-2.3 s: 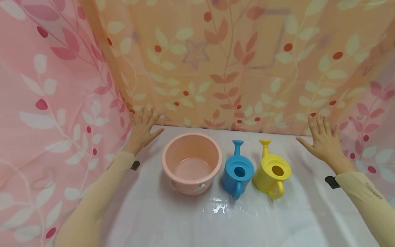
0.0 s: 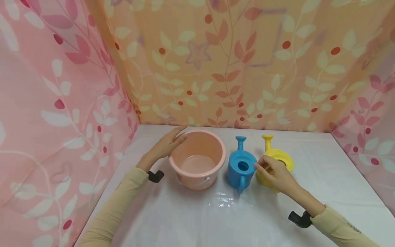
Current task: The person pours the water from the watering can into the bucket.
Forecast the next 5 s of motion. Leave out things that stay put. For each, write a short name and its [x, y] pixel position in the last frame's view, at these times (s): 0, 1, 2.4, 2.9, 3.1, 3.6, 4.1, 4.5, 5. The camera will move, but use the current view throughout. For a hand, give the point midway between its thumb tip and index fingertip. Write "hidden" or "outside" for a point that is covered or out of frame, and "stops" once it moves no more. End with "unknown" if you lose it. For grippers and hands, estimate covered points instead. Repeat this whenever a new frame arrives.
blue watering can: [241, 169] [241, 169] [242, 168] [243, 169] [244, 170] [243, 170] [244, 166] [246, 162] [249, 159]
right hand: [256, 167] [242, 185] [239, 181] [244, 183] [246, 184] [251, 182] [255, 178] [258, 174] [263, 169]

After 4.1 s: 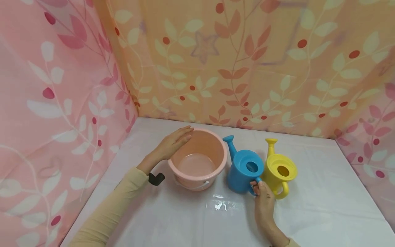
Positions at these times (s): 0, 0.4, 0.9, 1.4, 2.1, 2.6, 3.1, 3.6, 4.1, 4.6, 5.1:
blue watering can: [246, 170] [249, 166] [253, 163] [252, 165] [252, 170] [252, 171] [252, 170] stops
right hand: [257, 184] [262, 180] [267, 177] [269, 177] [273, 183] [272, 179] [273, 176] [272, 173] stops

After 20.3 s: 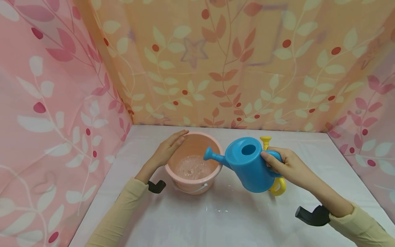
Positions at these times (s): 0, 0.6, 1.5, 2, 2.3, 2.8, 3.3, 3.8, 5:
right hand: [265, 162] [265, 162] [263, 162] [262, 161] [262, 161] [262, 158] [261, 153] stops

